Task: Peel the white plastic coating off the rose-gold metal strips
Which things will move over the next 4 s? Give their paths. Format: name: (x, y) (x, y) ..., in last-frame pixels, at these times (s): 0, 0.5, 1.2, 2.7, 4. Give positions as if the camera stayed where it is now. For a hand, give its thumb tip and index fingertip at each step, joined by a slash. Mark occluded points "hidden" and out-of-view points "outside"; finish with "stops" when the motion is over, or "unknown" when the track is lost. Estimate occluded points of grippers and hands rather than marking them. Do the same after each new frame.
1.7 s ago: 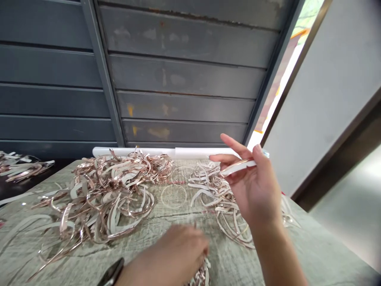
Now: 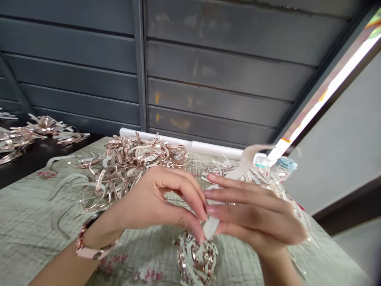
curved rose-gold strip with white coating: (243, 165) (239, 166) (249, 161) (254, 161) (258, 161)
left hand: (208, 241)/(206, 224) (210, 216)/(207, 222) (209, 208)/(212, 215) (221, 211)/(215, 218) (215, 207)/(210, 215)
right hand: (218, 225)/(209, 206) (215, 217)/(205, 206) (228, 209)/(220, 197) (235, 208)/(221, 198) (227, 204)/(221, 198)

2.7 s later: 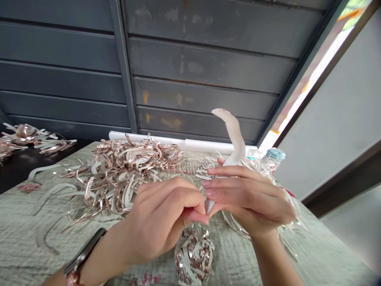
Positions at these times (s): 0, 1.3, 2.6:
curved rose-gold strip with white coating: (238, 154) (242, 154) (185, 219)
left hand: (206, 208)/(202, 215) (203, 204)/(199, 212) (198, 188)/(182, 201)
right hand: (220, 204)/(207, 194) (214, 199)/(208, 193) (194, 199)/(189, 195)

